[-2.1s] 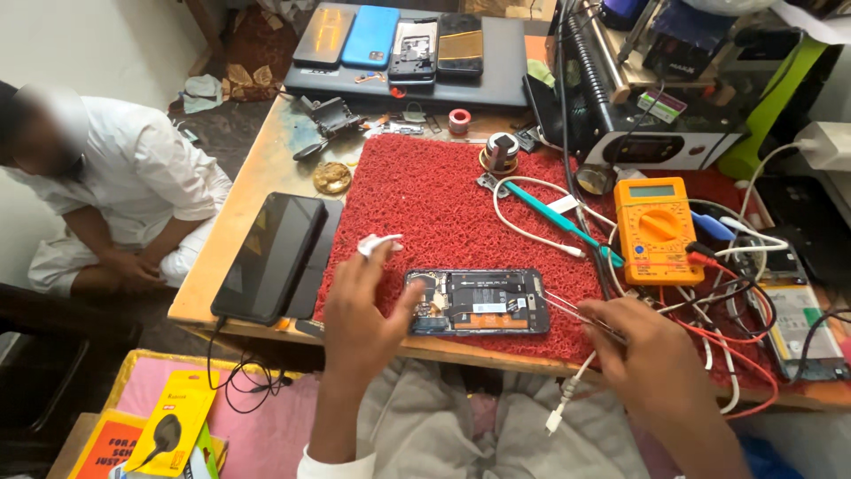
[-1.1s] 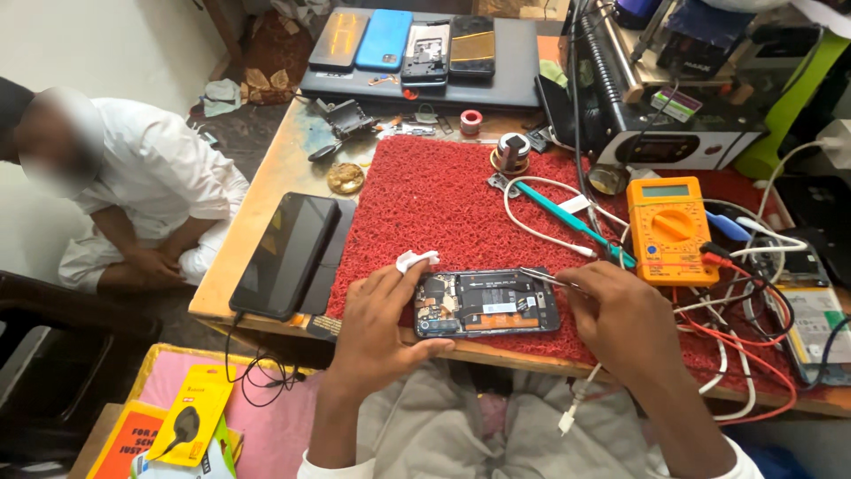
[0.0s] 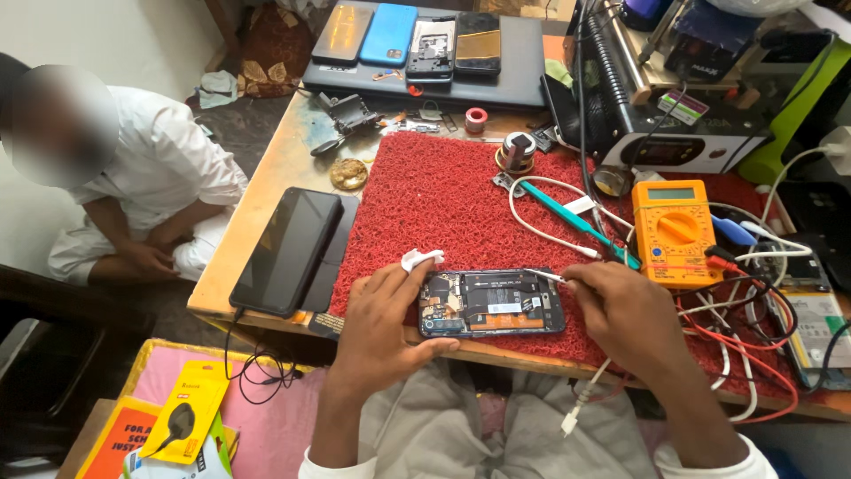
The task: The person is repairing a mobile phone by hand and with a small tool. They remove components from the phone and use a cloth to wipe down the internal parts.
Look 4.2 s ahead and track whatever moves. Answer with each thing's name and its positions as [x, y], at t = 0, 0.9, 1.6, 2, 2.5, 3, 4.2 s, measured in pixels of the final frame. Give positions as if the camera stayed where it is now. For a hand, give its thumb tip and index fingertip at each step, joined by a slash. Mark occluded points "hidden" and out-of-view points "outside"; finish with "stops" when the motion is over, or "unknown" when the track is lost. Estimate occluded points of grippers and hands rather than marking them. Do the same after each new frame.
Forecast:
opened smartphone with exposed internals: [491, 303] [490, 302] [490, 302] [489, 303] [485, 299] [474, 290] [473, 292]
small white cloth: [420, 258] [420, 259] [420, 259] [420, 260] [399, 250] [382, 245] [394, 246]
left hand: [459, 352]/[430, 258] [459, 352]/[430, 259] [459, 353]/[432, 259] [458, 352]/[430, 261] [448, 333]/[412, 245] [425, 304]/[396, 245] [424, 285]/[405, 243]
right hand: [572, 285]/[569, 274] [567, 285]/[563, 275] [563, 287]/[561, 269] [563, 283]/[554, 265] [556, 283]/[548, 261] [555, 287]/[544, 267] [542, 306]/[540, 282]

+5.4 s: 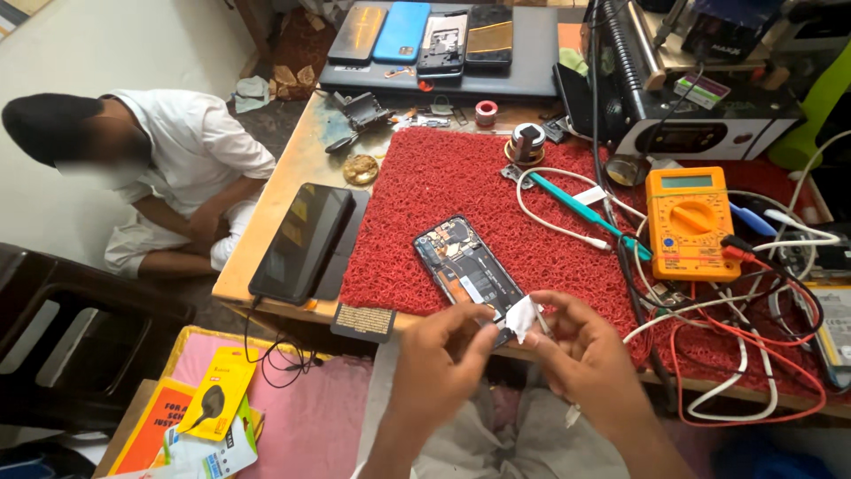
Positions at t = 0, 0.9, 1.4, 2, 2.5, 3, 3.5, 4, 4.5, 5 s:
metal tweezers: [543, 323] [577, 366] [565, 383] [577, 361] [552, 329] [551, 327] [552, 319] [544, 313] [540, 305] [509, 272]
small white cloth: [521, 317] [558, 354] [548, 365] [338, 285] [416, 276] [449, 237] [467, 238] [468, 240] [467, 240] [460, 239]
left hand: [492, 331]/[490, 314] [547, 358]/[555, 343] [542, 372]/[516, 338] [325, 292]/[309, 267] [409, 274]/[399, 272] [455, 229]/[442, 224] [467, 246]/[458, 226] [465, 245]/[460, 228] [462, 248]/[458, 227] [456, 246]/[446, 218]
right hand: [530, 338]/[528, 299] [570, 386]/[570, 362] [565, 398]/[560, 367] [586, 384]/[573, 361] [548, 347]/[550, 304] [552, 345]/[556, 320] [555, 336]/[560, 328] [544, 330]/[550, 314] [540, 319]/[542, 309] [513, 287]/[519, 280]

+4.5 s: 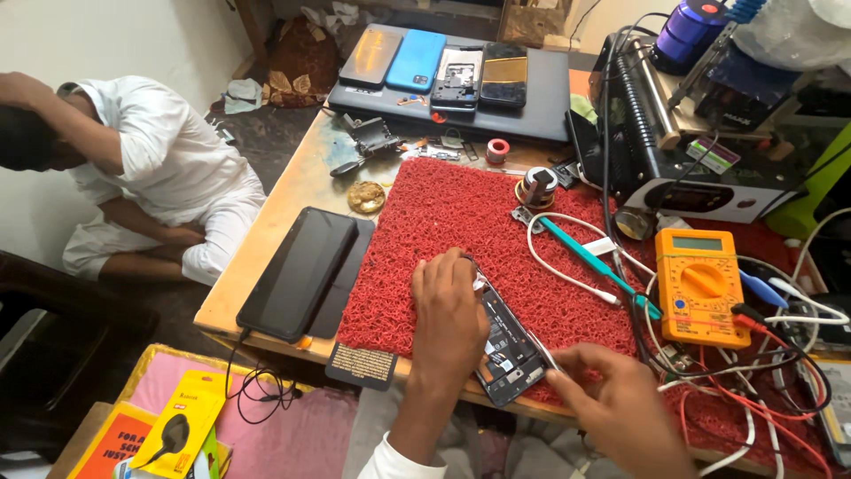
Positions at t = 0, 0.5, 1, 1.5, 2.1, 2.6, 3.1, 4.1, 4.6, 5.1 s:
metal tweezers: [547, 357] [517, 319] [507, 305] [501, 297] [492, 285] [492, 283] [492, 278] [498, 283] [495, 278] [496, 273]
left hand: [473, 291]/[471, 269] [465, 288]/[458, 257] [467, 291]/[458, 262] [468, 291]/[460, 264] [469, 292]/[461, 266] [471, 291]/[460, 266] [470, 288]/[456, 258] stops
right hand: [547, 373]/[548, 361] [521, 335]/[526, 327] [515, 324]/[515, 315] [507, 316]/[509, 308] [497, 301]/[497, 291] [496, 301]/[495, 293] [493, 291]/[494, 280] [499, 299]/[496, 284] [500, 291]/[502, 281] [498, 287]/[498, 281]

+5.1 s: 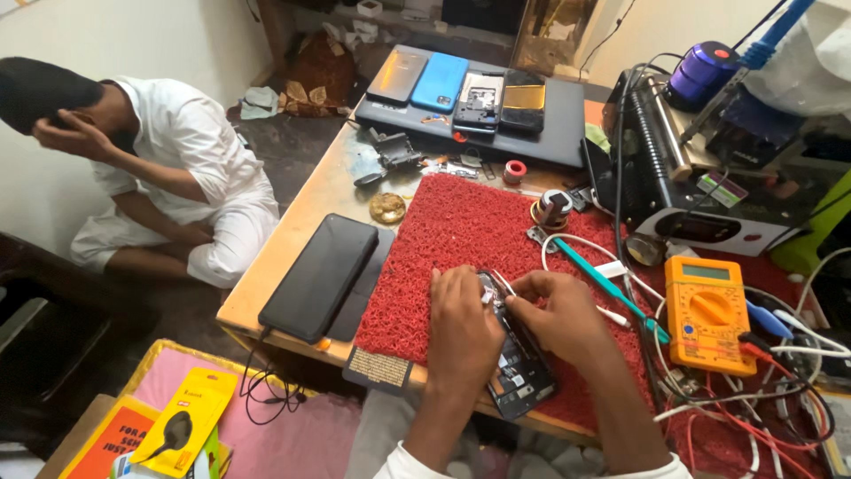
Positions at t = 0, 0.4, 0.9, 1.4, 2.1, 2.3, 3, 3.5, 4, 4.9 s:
metal tweezers: [509, 289] [510, 292] [509, 293] [508, 293] [508, 292] [509, 293] [519, 287] [507, 280] [513, 282] [529, 281]
right hand: [511, 303]/[511, 297] [510, 309]/[514, 306] [511, 308]/[513, 305] [513, 309]/[514, 307] [506, 310]/[513, 301] [511, 308]/[517, 301] [524, 294]/[516, 280] [529, 292]/[515, 274] stops

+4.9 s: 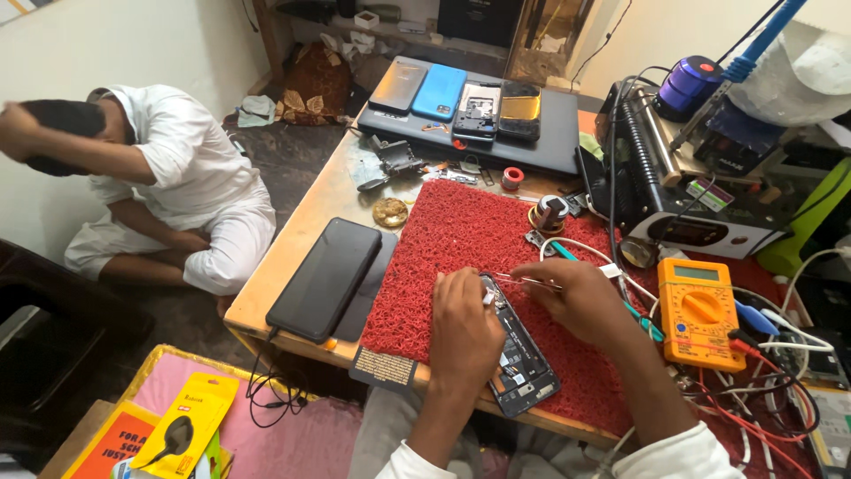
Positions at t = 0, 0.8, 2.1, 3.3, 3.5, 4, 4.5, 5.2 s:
opened smartphone with exposed internals: [509, 345] [508, 344] [506, 344] [494, 344] [494, 344] [490, 342] [493, 343] [500, 345]
metal tweezers: [529, 281] [516, 282] [511, 278] [513, 272] [512, 273] [512, 270] [507, 270] [503, 272]
small white cloth: [488, 298] [489, 297] [487, 297] [449, 261] [442, 254] stops
left hand: [488, 302]/[477, 272] [487, 304]/[478, 275] [487, 304]/[479, 275] [442, 248]/[428, 230] [440, 260]/[416, 225] [463, 307]/[442, 274] [459, 300]/[444, 277] [510, 330]/[459, 286]
right hand: [524, 290]/[516, 272] [526, 288]/[514, 278] [521, 281]/[510, 272] [511, 282]/[503, 269] stops

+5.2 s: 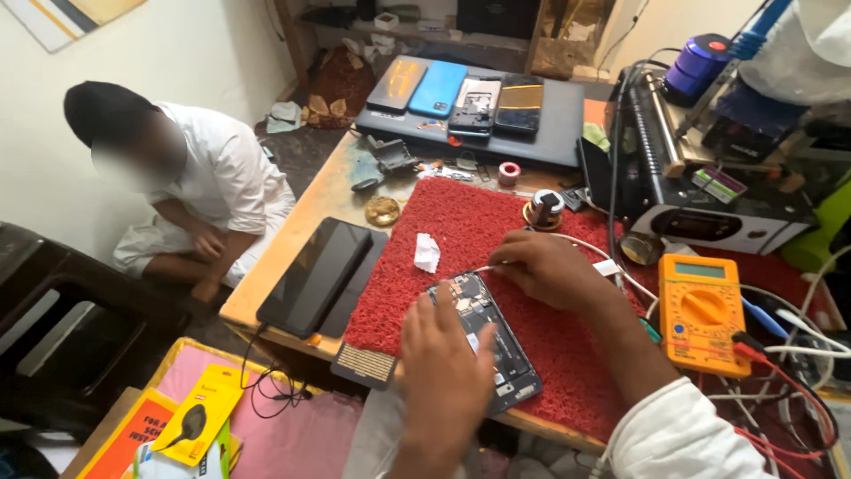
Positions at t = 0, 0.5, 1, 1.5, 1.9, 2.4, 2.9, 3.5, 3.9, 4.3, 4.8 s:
opened smartphone with exposed internals: [484, 342] [478, 326] [457, 317] [458, 317] [459, 318] [452, 324] stops
metal tweezers: [492, 267] [512, 263] [514, 269] [514, 270] [520, 265] [521, 258] [511, 244] [499, 242] [503, 252] hidden hidden
small white cloth: [427, 251] [427, 251] [427, 251] [427, 251] [427, 251] [421, 239] [482, 238] [484, 241] [491, 252] [482, 263] [407, 239]
left hand: [493, 327]/[440, 283] [509, 320]/[462, 257] [484, 321]/[455, 247] [484, 321]/[454, 252] [483, 320]/[455, 253] [437, 257]/[417, 230] [473, 225]/[477, 227] [469, 233]/[482, 227] [486, 246]/[489, 240] [472, 241]/[467, 252] [377, 221]/[380, 225]
right hand: [497, 272]/[493, 265] [512, 271]/[512, 260] [514, 279]/[513, 268] [514, 279]/[513, 266] [515, 277]/[513, 264] [518, 270]/[514, 259] [510, 254]/[503, 244] [504, 253]/[492, 248] [506, 257]/[498, 263] [497, 264]/[489, 275] [484, 273]/[477, 260]

